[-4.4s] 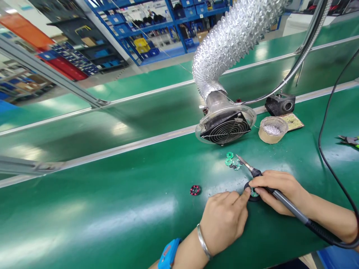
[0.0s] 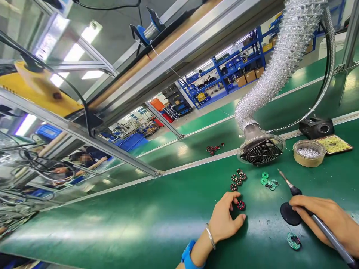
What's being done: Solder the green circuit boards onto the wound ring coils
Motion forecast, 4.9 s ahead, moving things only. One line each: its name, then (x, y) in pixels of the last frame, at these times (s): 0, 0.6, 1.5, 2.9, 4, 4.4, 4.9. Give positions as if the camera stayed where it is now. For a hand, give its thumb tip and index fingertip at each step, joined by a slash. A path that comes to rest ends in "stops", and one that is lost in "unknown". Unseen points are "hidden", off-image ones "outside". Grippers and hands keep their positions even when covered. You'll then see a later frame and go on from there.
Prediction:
soldering iron: hidden (309, 214) (310, 212) (308, 211) (310, 212) (323, 201) (309, 216)
red wound ring coil: (241, 205) (244, 217) (285, 213) (290, 212) stops
round green circuit board: hidden hidden hidden hidden (283, 202) (297, 192) (289, 209)
left hand: (241, 218)/(241, 197) (261, 226)/(250, 206) (296, 222)/(288, 197) (272, 201)/(277, 204) (284, 200)/(281, 206) (285, 217)/(291, 205) (274, 212)/(278, 211)

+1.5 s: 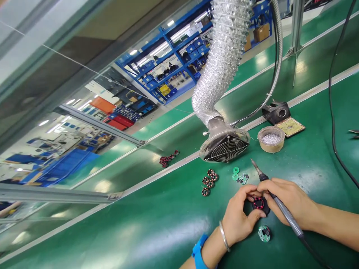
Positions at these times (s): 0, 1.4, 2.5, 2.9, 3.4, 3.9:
soldering iron: (277, 201) (275, 201) (275, 209) (286, 192) (276, 208) (274, 209)
round green circuit board: hidden hidden (253, 200) (264, 186) (259, 204) (261, 205)
left hand: (267, 214)/(257, 191) (243, 200)/(248, 202) (253, 199)/(251, 203) (256, 214)/(260, 201) (245, 213)/(249, 211) (255, 207)/(255, 208)
right hand: (270, 196)/(260, 196) (267, 206)/(257, 198) (257, 206)/(251, 204) (269, 191)/(260, 182) (267, 206)/(252, 204) (265, 206)/(247, 202)

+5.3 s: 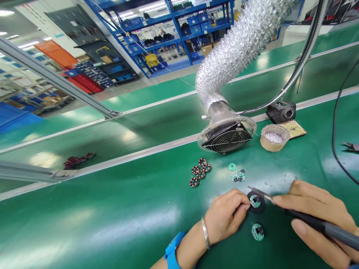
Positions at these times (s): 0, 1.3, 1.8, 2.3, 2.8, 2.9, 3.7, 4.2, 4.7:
soldering iron: (311, 221) (307, 217) (276, 209) (279, 221) (299, 219) (306, 219) (306, 218) (304, 218) (304, 211)
right hand: (292, 220)/(274, 204) (289, 215)/(275, 206) (261, 201)/(249, 197) (265, 208)/(248, 207) (278, 213)/(261, 199) (284, 217)/(268, 204) (288, 219)/(278, 216) (286, 218)/(277, 217) (289, 212)/(276, 199)

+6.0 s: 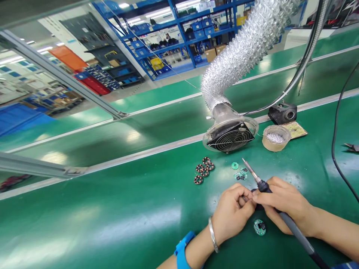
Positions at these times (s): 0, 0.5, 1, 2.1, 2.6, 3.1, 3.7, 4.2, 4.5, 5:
soldering iron: (278, 209) (278, 217) (280, 217) (306, 213) (308, 213) (323, 188) (339, 149) (352, 152) (340, 161) (280, 199)
right hand: (266, 201)/(253, 201) (266, 208)/(252, 206) (267, 208)/(252, 204) (290, 214)/(277, 210) (294, 215)/(281, 210) (295, 172)/(292, 159) (319, 143)/(311, 141) (321, 146)/(313, 143) (310, 156)/(303, 147) (268, 201)/(258, 195)

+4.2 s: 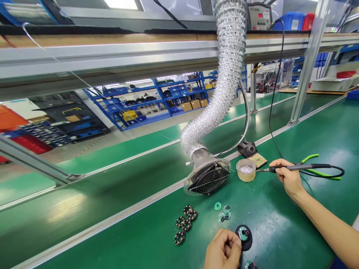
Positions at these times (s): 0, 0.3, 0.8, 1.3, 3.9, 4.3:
soldering iron: (292, 168) (286, 176) (260, 226) (260, 222) hidden hidden
green circuit board on coil: (250, 265) (250, 265) (250, 265) (250, 265) (166, 175) (151, 192)
round green circuit board: (243, 234) (243, 234) (244, 232) (241, 231) (169, 172) (178, 173)
right hand: (275, 168)/(270, 167) (270, 178)/(264, 172) (253, 234)/(242, 230) (253, 233)/(243, 226) unknown

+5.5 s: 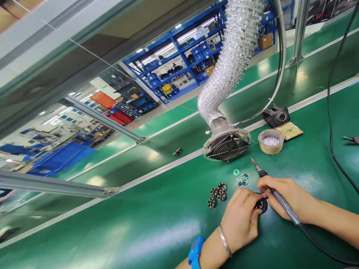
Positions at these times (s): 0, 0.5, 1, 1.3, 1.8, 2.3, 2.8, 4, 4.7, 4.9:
soldering iron: (275, 193) (273, 211) (280, 197) (272, 203) (274, 198) (273, 211) (274, 206) (273, 202) (273, 207) (276, 214)
round green circuit board: hidden hidden (239, 180) (239, 180) (239, 186) (250, 197) (254, 204) (258, 203) (255, 203) (255, 202)
left hand: (259, 208)/(266, 198) (252, 210)/(257, 215) (249, 206)/(254, 206) (236, 191)/(242, 187) (238, 189)/(238, 185) (252, 202)/(248, 206) (257, 224)/(265, 223) (254, 206)/(254, 210) (250, 203)/(252, 208) (249, 205)/(251, 209)
right hand: (270, 195)/(261, 192) (267, 209)/(256, 210) (270, 202)/(260, 197) (265, 205)/(253, 199) (271, 199)/(256, 195) (260, 205)/(248, 202) (263, 204)/(250, 202) (261, 204)/(248, 199) (265, 205)/(248, 204) (267, 210)/(250, 210)

